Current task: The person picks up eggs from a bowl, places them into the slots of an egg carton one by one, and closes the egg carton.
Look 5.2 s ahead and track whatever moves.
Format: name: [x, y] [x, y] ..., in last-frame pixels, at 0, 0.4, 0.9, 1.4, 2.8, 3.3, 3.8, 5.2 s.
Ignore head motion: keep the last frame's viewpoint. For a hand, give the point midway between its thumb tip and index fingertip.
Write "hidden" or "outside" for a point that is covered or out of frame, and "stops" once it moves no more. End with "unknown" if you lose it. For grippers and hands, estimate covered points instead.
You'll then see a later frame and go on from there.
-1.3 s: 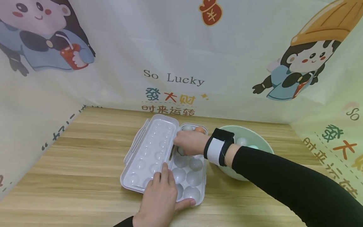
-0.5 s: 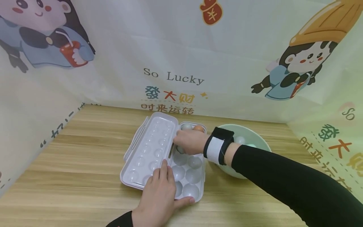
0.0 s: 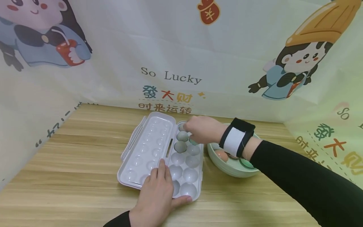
right hand: [186, 133] [195, 133] [204, 139] [220, 143] [240, 154] [236, 156] [236, 156] [232, 158]

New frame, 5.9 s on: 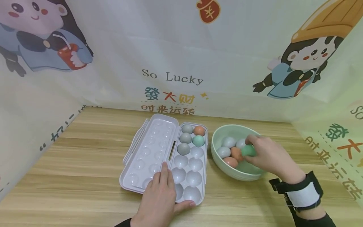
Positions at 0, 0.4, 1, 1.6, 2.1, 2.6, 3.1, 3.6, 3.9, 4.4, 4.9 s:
green egg: [248, 151] [247, 146] [233, 128] [221, 126] [208, 143] [198, 147] [195, 152] [195, 153] [195, 154] [197, 152] [200, 150]
right hand: [236, 149] [235, 143] [221, 129] [211, 128] [198, 142] [192, 144] [191, 147] [190, 147] [190, 147] [193, 146] [210, 136]

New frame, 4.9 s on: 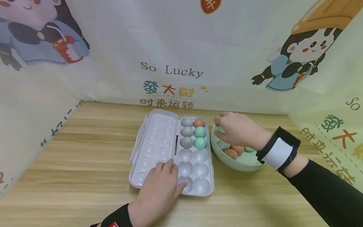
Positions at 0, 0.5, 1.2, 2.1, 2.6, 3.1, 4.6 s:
brown egg: [230, 153] [230, 153] [230, 153] [226, 150] [226, 150] [228, 150] [233, 145]
right hand: [210, 130] [234, 139] [224, 149] [218, 148] [218, 148] [219, 150] [222, 143]

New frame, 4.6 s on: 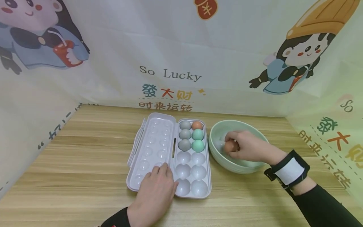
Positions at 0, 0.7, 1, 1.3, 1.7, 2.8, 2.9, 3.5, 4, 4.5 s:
brown egg: [230, 147] [231, 139] [226, 142] [224, 140] [216, 143] [191, 156] [188, 156] [183, 156] stops
right hand: [220, 145] [219, 139] [215, 140] [213, 138] [205, 142] [183, 155] [182, 155] stops

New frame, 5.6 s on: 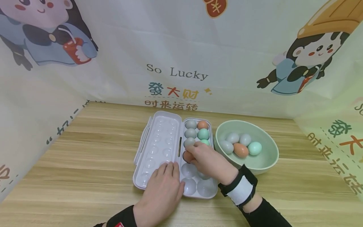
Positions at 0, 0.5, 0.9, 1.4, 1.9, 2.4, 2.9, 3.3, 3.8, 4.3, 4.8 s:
brown egg: [240, 151] [240, 151] [240, 151] [240, 151] [240, 151] [240, 151] [240, 151] [240, 151] [242, 150] [244, 151] [240, 133]
right hand: [186, 156] [186, 155] [190, 147] [213, 138] [220, 139] [234, 143] [234, 139] [230, 140] [233, 145] [239, 148] [232, 132]

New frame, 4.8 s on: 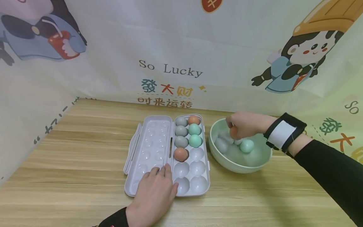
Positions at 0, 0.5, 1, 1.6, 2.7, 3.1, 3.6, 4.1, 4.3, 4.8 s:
brown egg: [235, 132] [220, 126] [206, 144] [203, 150] [196, 160] [193, 160] [191, 158] stops
right hand: [226, 130] [211, 126] [200, 143] [199, 148] [190, 156] [189, 156] [187, 154] [190, 150] [193, 141] [209, 132]

